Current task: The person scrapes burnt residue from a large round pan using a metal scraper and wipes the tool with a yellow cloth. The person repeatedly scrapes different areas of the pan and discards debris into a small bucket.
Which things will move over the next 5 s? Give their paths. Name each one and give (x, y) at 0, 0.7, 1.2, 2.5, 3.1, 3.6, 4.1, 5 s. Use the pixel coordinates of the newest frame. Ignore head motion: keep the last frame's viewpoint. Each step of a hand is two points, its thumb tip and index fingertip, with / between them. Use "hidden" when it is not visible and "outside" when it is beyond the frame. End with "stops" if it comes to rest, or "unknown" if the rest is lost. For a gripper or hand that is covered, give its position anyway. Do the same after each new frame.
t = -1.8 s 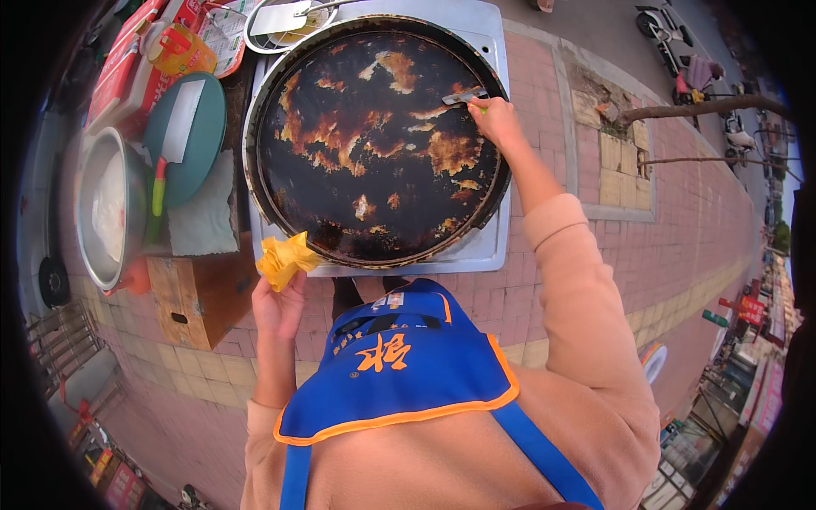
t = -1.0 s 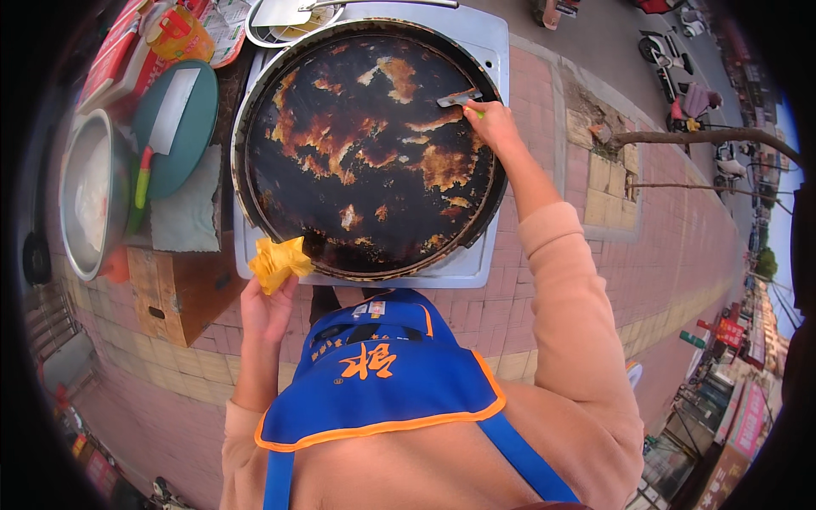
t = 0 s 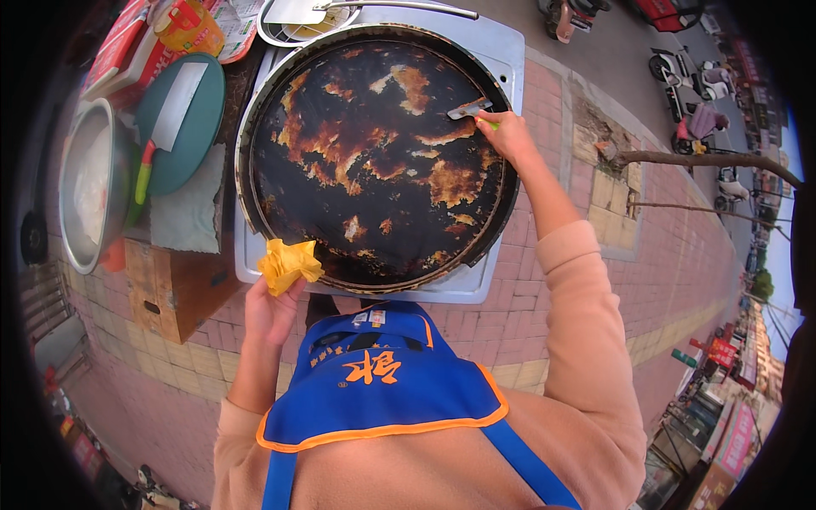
metal scraper with green handle: (477, 115) (471, 108) (463, 104) (217, 330) (217, 339) (217, 323) (216, 303) (248, 307)
crumpled yellow cloth: (289, 264) (288, 262) (285, 264) (207, 340) (203, 333) (213, 328) (214, 325) (229, 297)
left hand: (266, 267)/(281, 251) (264, 268)/(278, 252) (268, 267)/(280, 252) (192, 343)/(203, 332) (193, 334)/(203, 324) (203, 326)/(211, 321) (203, 323)/(210, 318) (216, 301)/(226, 294)
right hand: (478, 122)/(480, 114) (475, 117)/(475, 108) (465, 114)/(467, 105) (239, 327)/(211, 332) (236, 337)/(215, 341) (238, 321)/(213, 324) (240, 303)/(212, 305) (260, 318)/(250, 304)

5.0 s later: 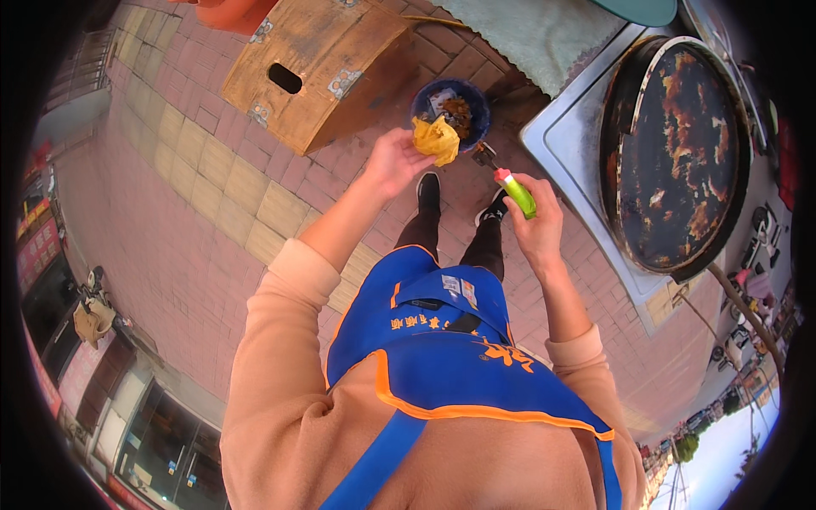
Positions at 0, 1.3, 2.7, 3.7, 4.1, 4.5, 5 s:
metal scraper with green handle: (502, 177) (514, 192) (555, 270) (540, 288) (538, 287) (534, 281) (591, 265)
crumpled yellow cloth: (436, 139) (429, 131) (507, 196) (529, 192) (540, 183) (530, 147) (511, 192)
left hand: (411, 131)/(428, 132) (414, 137)/(417, 125) (497, 218)/(501, 195) (505, 207)/(513, 194) (522, 194)/(525, 179) (511, 156)/(516, 138) (498, 196)/(512, 169)
right hand: (509, 200)/(517, 178) (516, 220)/(523, 198) (562, 306)/(577, 272) (558, 325)/(566, 286) (552, 321)/(561, 285) (550, 313)/(558, 279) (593, 311)/(602, 276)

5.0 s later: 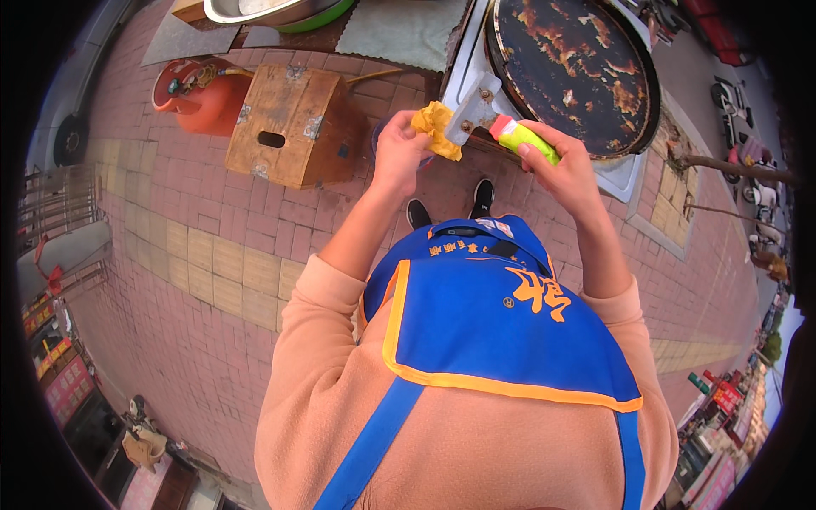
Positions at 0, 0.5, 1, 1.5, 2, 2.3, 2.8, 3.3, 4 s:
metal scraper with green handle: (496, 124) (503, 123) (485, 121) (469, 120) (488, 125) (541, 148) (598, 165) (598, 156) (601, 137)
crumpled yellow cloth: (437, 130) (456, 148) (450, 152) (444, 154) (412, 141) (397, 138) (406, 104) (449, 95) (466, 76)
left hand: (430, 135)/(430, 116) (443, 151)/(453, 129) (431, 147)/(448, 130) (426, 145)/(439, 134) (399, 138)/(404, 128) (388, 130)/(392, 123) (400, 102)/(405, 90) (445, 91)/(447, 82) (461, 70)/(466, 64)
right hand: (520, 150)/(513, 131) (520, 146)/(515, 128) (502, 145)/(505, 118) (487, 143)/(488, 113) (505, 148)/(508, 122) (552, 170)/(551, 157) (595, 175)/(592, 173) (600, 169)/(601, 162) (602, 145)/(600, 143)

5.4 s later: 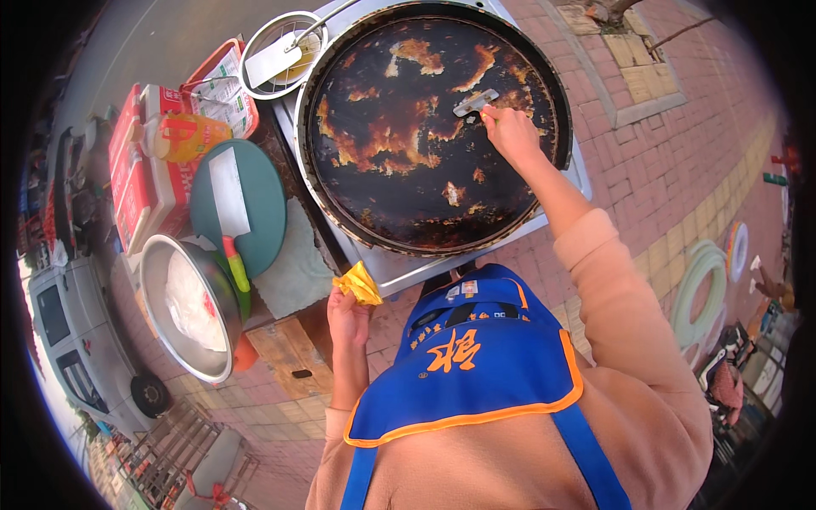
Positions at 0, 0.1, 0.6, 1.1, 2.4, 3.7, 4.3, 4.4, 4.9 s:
metal scraper with green handle: (481, 108) (479, 106) (468, 84) (453, 51) (525, 215) (486, 139) (466, 103) (462, 96) (448, 72)
crumpled yellow cloth: (358, 284) (357, 285) (361, 288) (362, 294) (375, 290) (364, 293) stops
left hand: (351, 287)/(350, 272) (349, 287)/(349, 272) (354, 291)/(353, 275) (356, 296)/(353, 282) (368, 292)/(368, 276) (358, 297)/(357, 280) stops
right hand: (488, 118)/(488, 115) (486, 113)/(487, 110) (473, 92)/(474, 89) (452, 56)/(457, 53) (530, 230)/(527, 217) (492, 147)/(490, 139) (473, 112)/(473, 106) (468, 105)/(470, 100) (453, 78)/(455, 73)

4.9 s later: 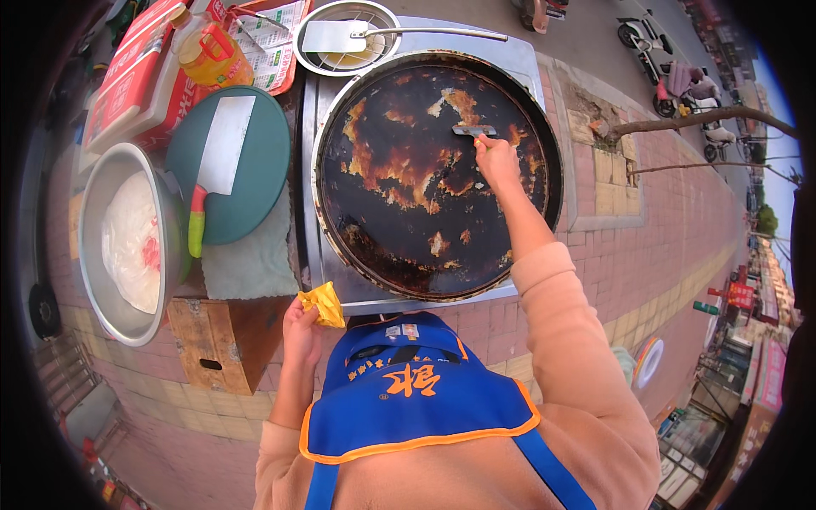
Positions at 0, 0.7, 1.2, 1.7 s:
metal scraper with green handle: (477, 135) (474, 120) (474, 107) (475, 92)
right hand: (479, 142)/(481, 138) (474, 126)/(478, 123) (476, 112)/(479, 111) (481, 97)/(484, 96)

